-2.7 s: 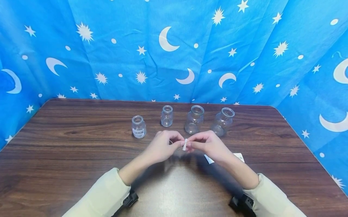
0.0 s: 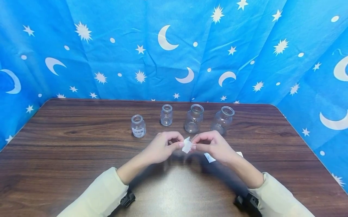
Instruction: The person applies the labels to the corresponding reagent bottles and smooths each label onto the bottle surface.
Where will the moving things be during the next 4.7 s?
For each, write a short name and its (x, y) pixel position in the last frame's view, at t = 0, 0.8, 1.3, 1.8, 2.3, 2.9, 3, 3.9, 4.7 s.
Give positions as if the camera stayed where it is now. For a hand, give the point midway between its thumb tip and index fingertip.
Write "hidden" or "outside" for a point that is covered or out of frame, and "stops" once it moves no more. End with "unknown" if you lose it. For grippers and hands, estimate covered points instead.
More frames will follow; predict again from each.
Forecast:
white handwritten label: (185, 143) (179, 143) (159, 137) (171, 140) (181, 139) (181, 146) (180, 146) (174, 127) (168, 123)
curled white label backing paper: (188, 148) (191, 147) (201, 148) (190, 152) stops
left hand: (186, 145) (175, 141) (157, 138) (170, 142) (184, 144) (180, 143) (180, 142) (171, 128) (167, 124)
right hand: (193, 147) (201, 147) (206, 149) (194, 147) (186, 142) (188, 144) (188, 145) (181, 129) (175, 124)

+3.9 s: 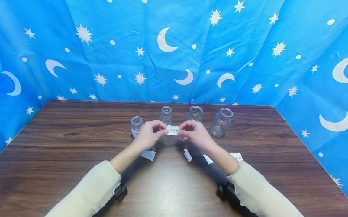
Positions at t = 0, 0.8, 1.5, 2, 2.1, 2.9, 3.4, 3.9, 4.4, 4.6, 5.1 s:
small glass reagent bottle: (166, 116) (167, 118) (166, 120) (167, 123) (168, 125) (168, 126) (168, 126) (168, 126) stops
right hand: (180, 132) (174, 127) (174, 128) (176, 130) (176, 131) (177, 133) (177, 133) (176, 132) (176, 129) stops

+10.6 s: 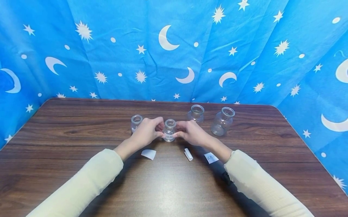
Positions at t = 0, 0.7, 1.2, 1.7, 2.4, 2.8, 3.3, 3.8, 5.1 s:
left hand: (167, 132) (167, 133) (168, 133) (168, 132) (167, 131) (167, 131) (166, 130) (183, 151) (209, 158)
right hand: (174, 133) (174, 133) (174, 133) (175, 133) (174, 131) (174, 131) (177, 125) (204, 147) (217, 155)

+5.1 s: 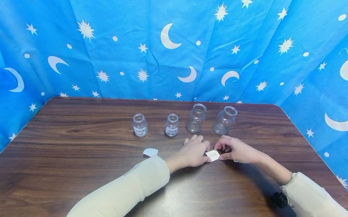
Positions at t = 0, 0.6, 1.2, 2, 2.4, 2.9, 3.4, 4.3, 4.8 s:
white handwritten label: (213, 156) (213, 156) (214, 157) (213, 157) (213, 156) (214, 147) (210, 147) (204, 145) (206, 147)
left hand: (211, 157) (212, 158) (211, 157) (210, 157) (210, 156) (210, 147) (204, 143) (204, 144) (206, 145)
right hand: (219, 154) (218, 155) (220, 154) (220, 157) (219, 154) (222, 146) (218, 144) (208, 148) (209, 149)

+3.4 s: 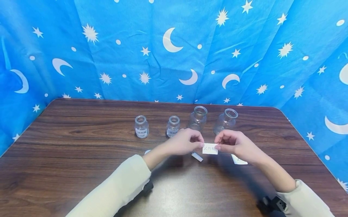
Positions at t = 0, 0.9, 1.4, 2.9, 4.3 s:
white handwritten label: (210, 149) (205, 147) (206, 149) (224, 151) (208, 141)
right hand: (218, 146) (209, 149) (210, 150) (232, 151) (214, 141)

